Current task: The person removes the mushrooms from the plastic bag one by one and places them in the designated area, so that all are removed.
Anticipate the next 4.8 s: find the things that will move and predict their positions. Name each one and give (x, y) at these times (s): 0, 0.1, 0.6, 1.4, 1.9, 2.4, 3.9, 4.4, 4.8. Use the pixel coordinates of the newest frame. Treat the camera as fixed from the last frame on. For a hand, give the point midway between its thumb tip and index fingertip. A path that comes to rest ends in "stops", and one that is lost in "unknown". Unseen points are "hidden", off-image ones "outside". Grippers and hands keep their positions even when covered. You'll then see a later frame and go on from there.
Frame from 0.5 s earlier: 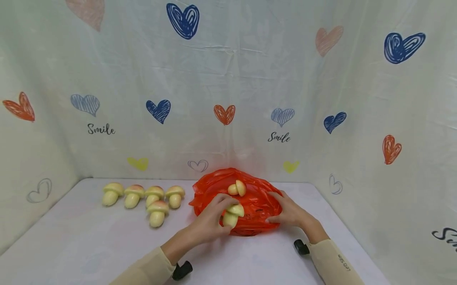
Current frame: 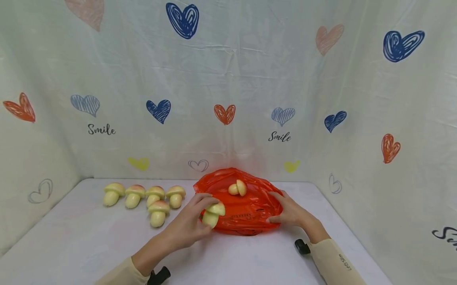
cream toy mushroom: (213, 214) (208, 214) (181, 212) (150, 209) (135, 209) (134, 209) stops
left hand: (212, 218) (207, 218) (180, 216) (145, 211) (132, 212) (130, 211) (130, 213) (133, 209) (157, 203)

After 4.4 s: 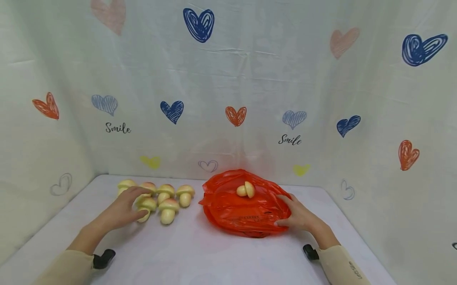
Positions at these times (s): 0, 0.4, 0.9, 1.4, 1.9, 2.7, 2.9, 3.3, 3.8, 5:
left hand: (145, 205) (167, 200) (200, 199) (226, 199) (239, 197) (250, 196) stops

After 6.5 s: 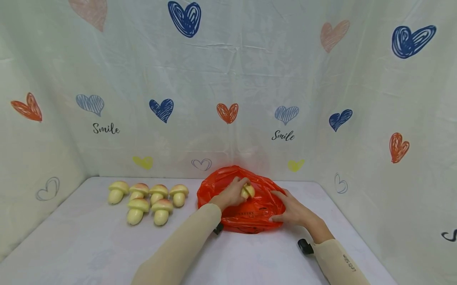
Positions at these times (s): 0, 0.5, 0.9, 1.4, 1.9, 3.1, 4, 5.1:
cream toy mushroom: (248, 192) (249, 194) (249, 195) (249, 196) (249, 197) (240, 202) (223, 205) (187, 209)
left hand: (247, 194) (248, 195) (249, 196) (249, 197) (250, 198) (240, 203) (224, 208) (185, 214)

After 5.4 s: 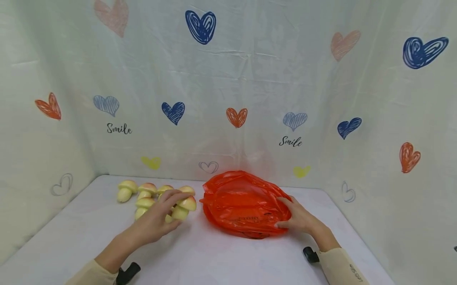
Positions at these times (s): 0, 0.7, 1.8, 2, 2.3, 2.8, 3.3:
cream toy mushroom: (184, 207) (160, 204) (126, 200) (125, 200) (123, 203) (124, 205) hidden
left hand: (183, 211) (157, 207) (122, 201) (120, 202) (118, 205) (118, 207) unknown

